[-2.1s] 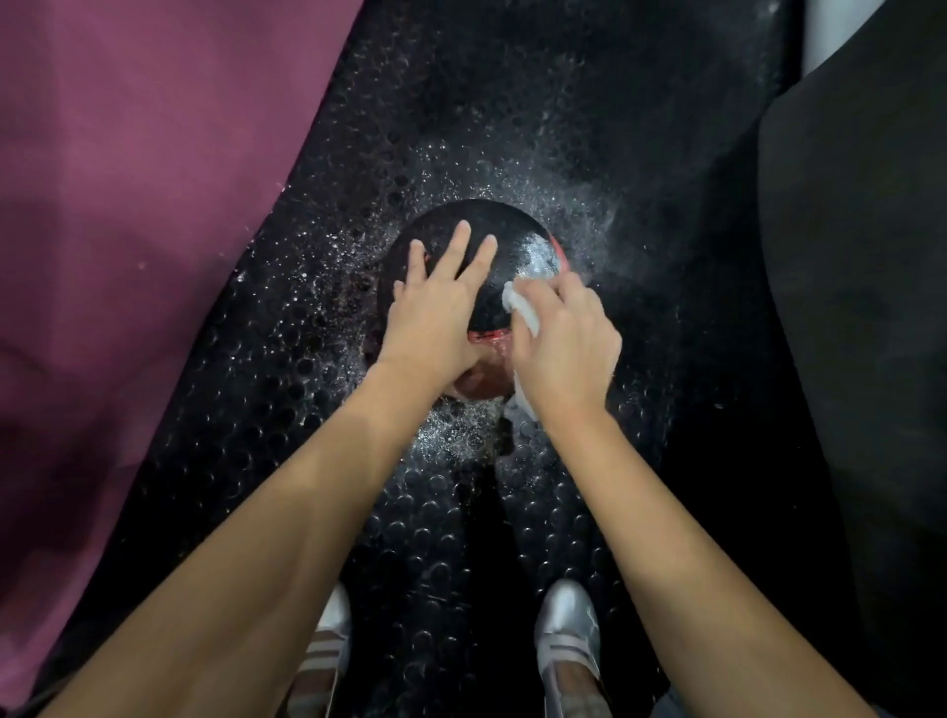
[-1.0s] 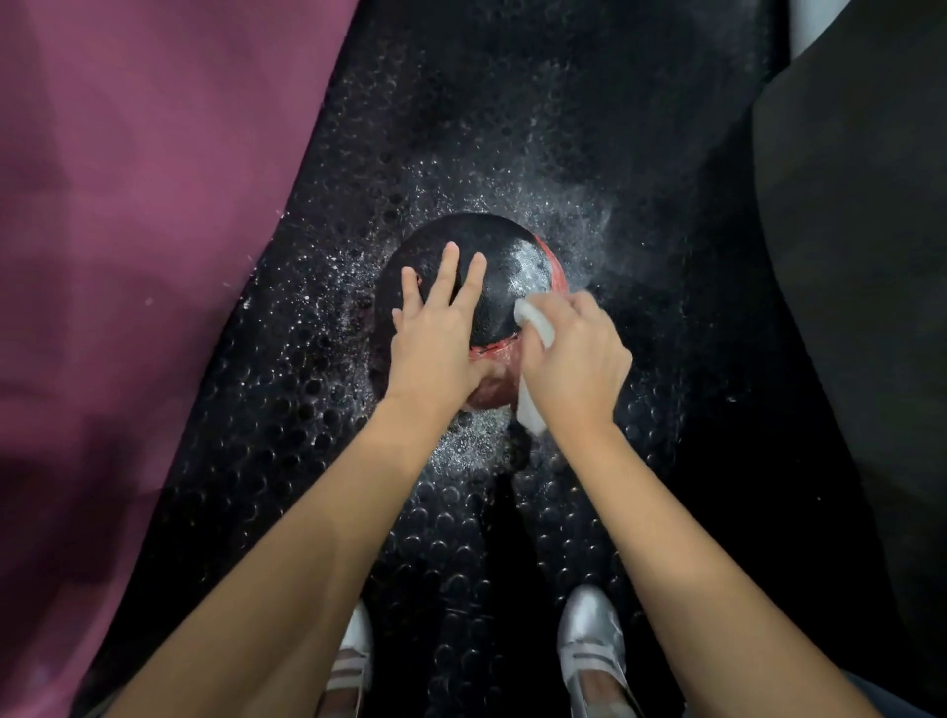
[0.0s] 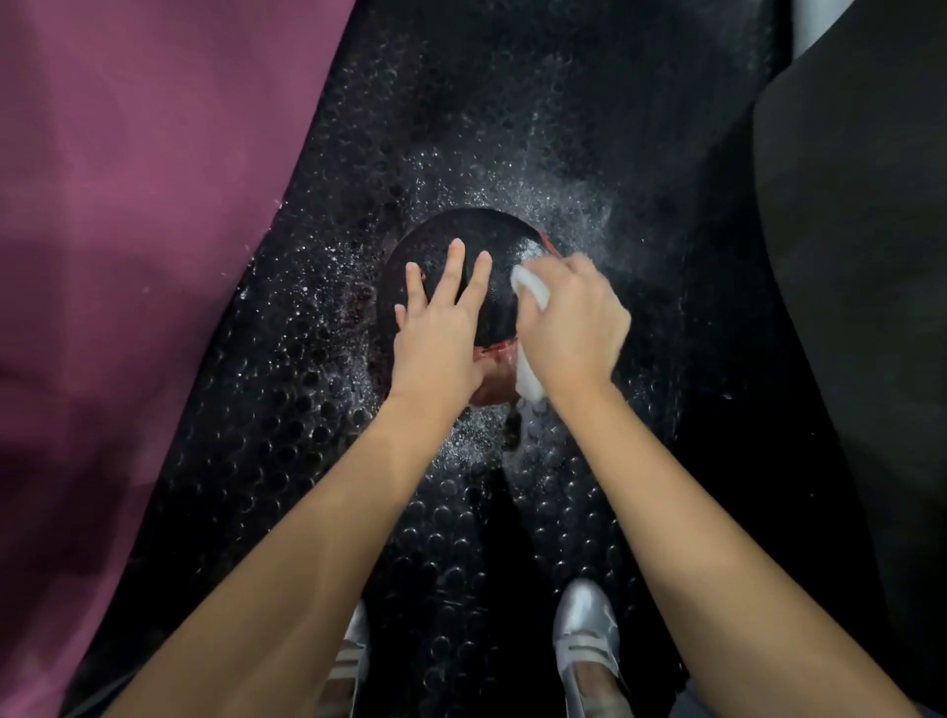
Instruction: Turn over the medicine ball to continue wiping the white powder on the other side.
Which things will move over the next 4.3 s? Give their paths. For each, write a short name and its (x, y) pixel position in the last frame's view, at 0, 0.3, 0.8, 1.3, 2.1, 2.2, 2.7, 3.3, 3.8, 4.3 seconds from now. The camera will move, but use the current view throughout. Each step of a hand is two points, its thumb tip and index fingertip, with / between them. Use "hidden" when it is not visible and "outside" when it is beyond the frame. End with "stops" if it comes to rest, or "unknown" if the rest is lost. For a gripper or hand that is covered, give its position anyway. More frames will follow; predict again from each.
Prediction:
black and red medicine ball: (472, 306) (474, 309) (472, 311) (458, 319) (457, 327) (461, 328) (474, 330) stops
white cloth: (533, 299) (536, 294) (538, 321) (509, 327) (514, 322) (540, 345) (538, 330) (525, 348) (535, 304) (543, 316)
left hand: (489, 359)/(478, 246) (491, 360)/(479, 248) (496, 367)/(472, 253) (449, 237)/(444, 214) (443, 274)/(438, 243) (452, 278)/(449, 245) (476, 288)/(473, 250) (468, 292)/(465, 253) (466, 288)/(467, 247) (467, 298)/(472, 256)
right hand: (534, 278)/(527, 262) (542, 271)/(527, 267) (537, 303)/(523, 295) (498, 311)/(495, 295) (509, 309)/(499, 299) (536, 295)/(522, 281) (534, 315)/(522, 309) (525, 335)/(513, 339) (537, 284)/(528, 275) (539, 303)/(532, 298)

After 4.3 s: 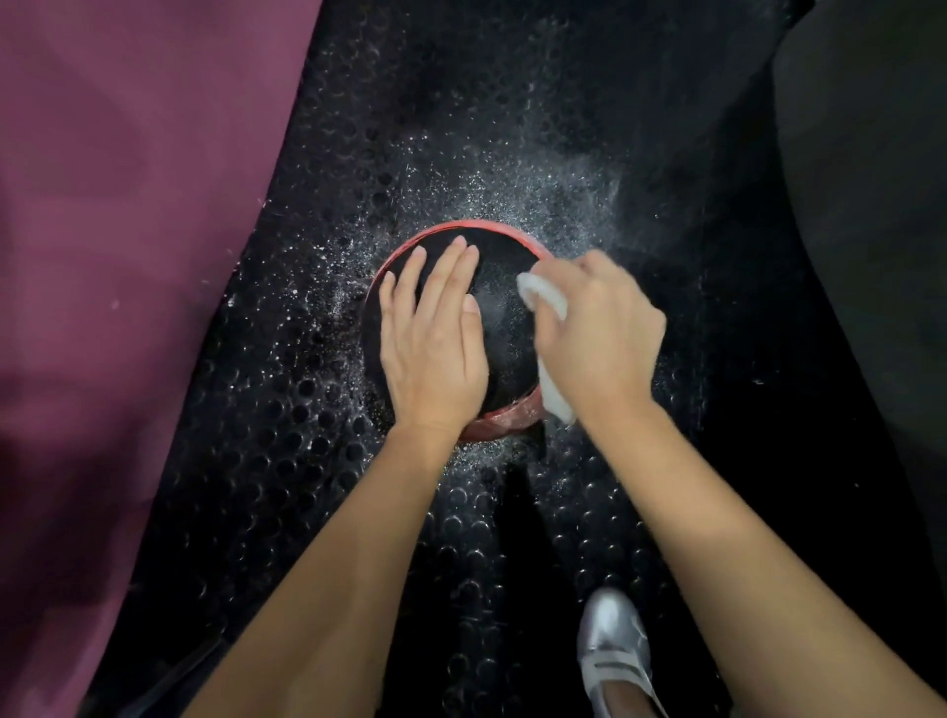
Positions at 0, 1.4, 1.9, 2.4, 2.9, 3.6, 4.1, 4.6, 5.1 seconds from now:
black and red medicine ball: (468, 330) (480, 334) (493, 339) (472, 336) (468, 345) (470, 335) (476, 323) stops
white cloth: (547, 308) (532, 321) (573, 360) (541, 345) (532, 359) (552, 369) (525, 371) (536, 370) (539, 404)
left hand: (459, 293)/(464, 245) (480, 299)/(472, 252) (495, 314)/(492, 263) (466, 307)/(463, 257) (458, 327)/(455, 274) (467, 301)/(463, 253) (463, 291)/(460, 242) stops
right hand: (542, 293)/(534, 288) (524, 297)/(521, 307) (578, 289)/(558, 293) (538, 314)/(523, 315) (522, 326)/(507, 318) (555, 293)/(539, 283) (519, 349)/(506, 332) (546, 295)/(535, 288) (542, 329)/(537, 319)

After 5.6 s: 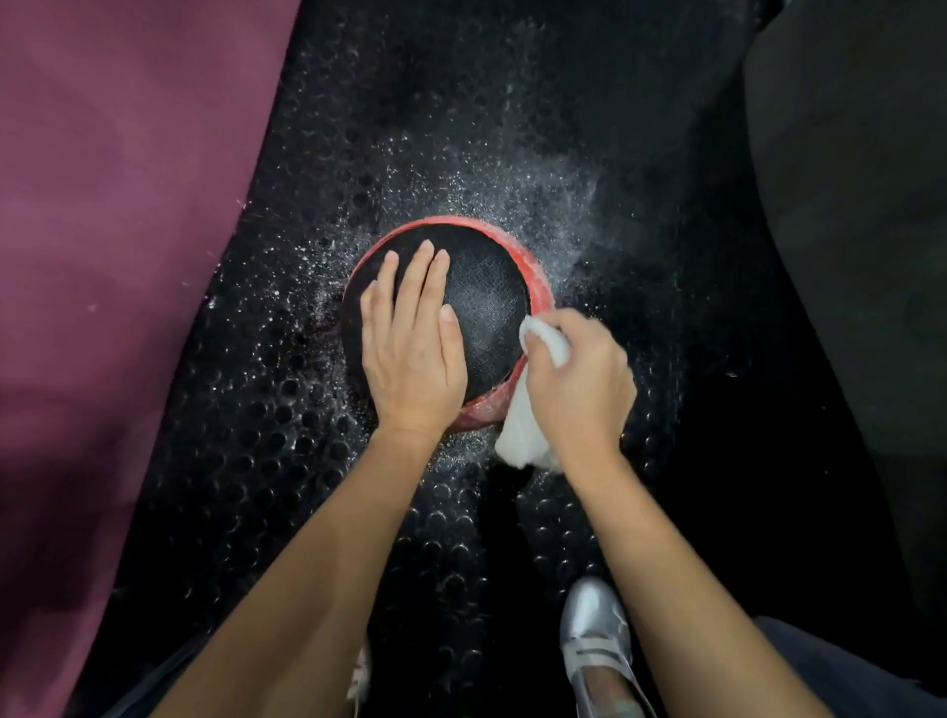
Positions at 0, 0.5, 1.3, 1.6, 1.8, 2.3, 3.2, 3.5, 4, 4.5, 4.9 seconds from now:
black and red medicine ball: (448, 323) (451, 325) (482, 341) (488, 337) (490, 343) (487, 337) (503, 318) (508, 317) (512, 319) (513, 323) (516, 327)
white cloth: (527, 400) (530, 424) (563, 423) (551, 418) (558, 425) (569, 356) (568, 351) (578, 350) (574, 366) (562, 371) (562, 344)
left hand: (437, 301)/(435, 252) (463, 301)/(466, 251) (505, 404)/(413, 285) (497, 401)/(405, 287) (500, 405)/(410, 291) (507, 399)/(417, 281) (549, 364)/(479, 245) (554, 367)/(488, 245) (556, 369)/(495, 247) (530, 385)/(484, 239) (557, 384)/(460, 254)
right hand: (538, 333)/(526, 325) (540, 353)/(530, 342) (566, 344)/(561, 334) (560, 340)/(555, 327) (563, 343)/(558, 330) (561, 274)/(551, 264) (567, 287)/(552, 277) (585, 276)/(566, 267) (568, 304)/(550, 293) (562, 298)/(544, 288) (562, 324)/(546, 315)

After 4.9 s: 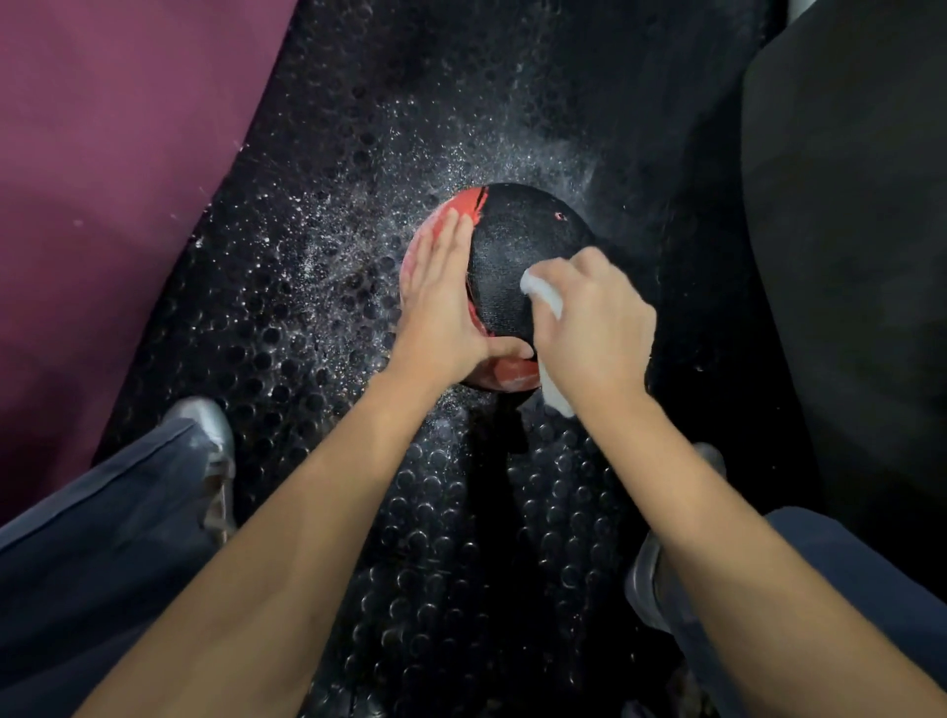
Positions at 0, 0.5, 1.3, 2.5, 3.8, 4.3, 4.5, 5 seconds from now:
white cloth: (545, 306) (546, 317) (553, 300) (558, 272) (612, 329) (573, 331) (560, 347) (583, 332)
left hand: (536, 347)/(456, 212) (533, 366)/(459, 220) (528, 363)/(455, 216) (513, 369)/(462, 213) (483, 342)/(458, 211) (504, 367)/(453, 216) (515, 353)/(496, 202) (504, 368)/(491, 225)
right hand: (546, 286)/(533, 278) (544, 246)/(535, 237) (526, 216)/(509, 216) (513, 189)/(505, 188) (517, 290)/(506, 289) (568, 258)/(553, 247) (557, 280)/(542, 267) (600, 262)/(582, 250)

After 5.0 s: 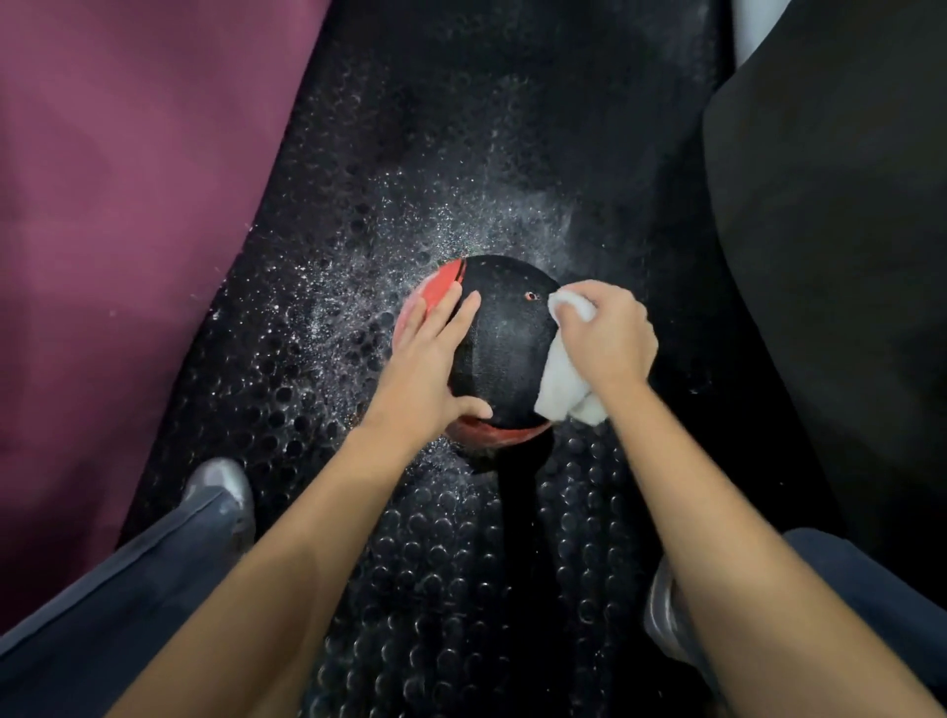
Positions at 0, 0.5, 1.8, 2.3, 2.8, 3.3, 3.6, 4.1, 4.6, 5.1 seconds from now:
black and red medicine ball: (488, 351) (487, 343) (489, 356) (494, 357) (491, 354) (496, 356) (494, 355) (472, 377) (481, 379) (482, 381)
white cloth: (565, 370) (545, 361) (543, 381) (558, 338) (531, 410) (541, 366) (563, 352) (527, 394) (535, 396) (543, 343)
left hand: (495, 410)/(471, 282) (488, 398)/(472, 278) (511, 410)/(456, 287) (502, 426)/(462, 289) (501, 418)/(459, 285) (506, 425)/(466, 291) (504, 423)/(463, 289) (486, 424)/(429, 301) (500, 428)/(441, 303) (502, 434)/(445, 306)
right hand: (573, 306)/(556, 296) (537, 293)/(517, 291) (503, 307)/(487, 302) (526, 271)/(512, 266) (483, 336)/(481, 326) (515, 295)/(511, 286) (546, 286)/(531, 284) (504, 323)/(488, 321) (496, 320)/(487, 316) (504, 281)/(492, 281)

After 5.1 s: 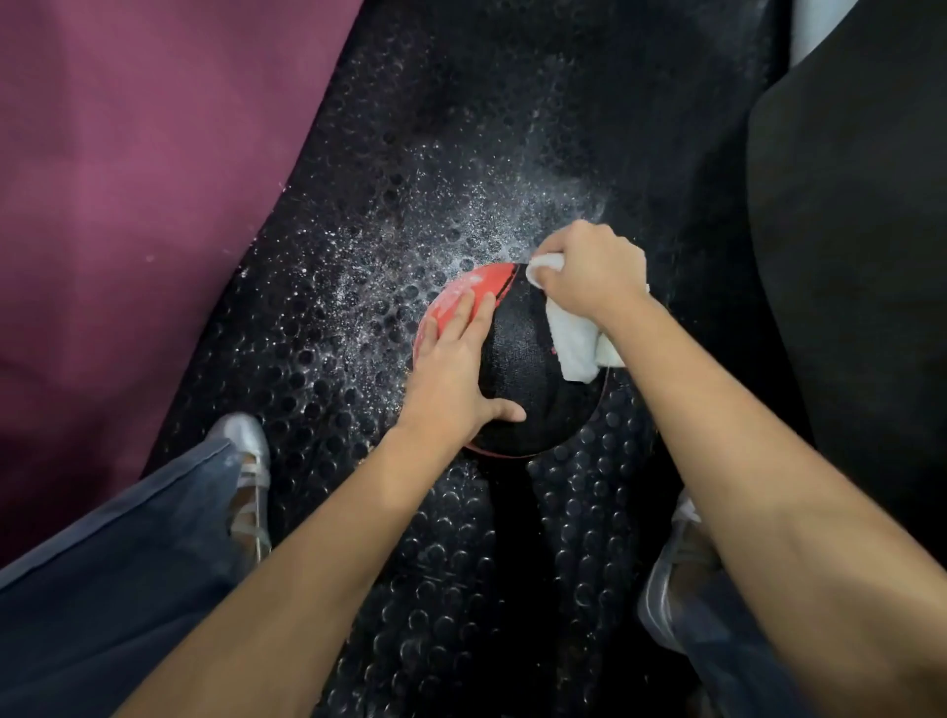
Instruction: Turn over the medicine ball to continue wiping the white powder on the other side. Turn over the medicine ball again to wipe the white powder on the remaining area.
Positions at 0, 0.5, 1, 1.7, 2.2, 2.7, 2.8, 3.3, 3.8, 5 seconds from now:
black and red medicine ball: (511, 360) (508, 358) (521, 358) (504, 361) (482, 354) (475, 361) (473, 363) (469, 367) (472, 363) (495, 371)
white cloth: (574, 329) (570, 388) (637, 399) (614, 413) (517, 451) (550, 448) (580, 452) (535, 358) (579, 363) (574, 340)
left hand: (525, 414)/(481, 282) (519, 406)/(474, 278) (453, 284)/(448, 285) (418, 307)/(456, 344) (432, 280)/(431, 273) (452, 403)/(452, 284) (450, 405)/(449, 290) (446, 420)/(444, 305) (468, 359)/(467, 284) (569, 301)/(599, 334)
right hand: (542, 263)/(530, 262) (514, 322)/(506, 322) (663, 358)/(633, 368) (610, 360)/(605, 369) (549, 393)/(560, 401) (559, 419)/(567, 418) (607, 410)/(621, 437) (495, 341)/(530, 315) (590, 324)/(584, 317) (549, 314)/(591, 260)

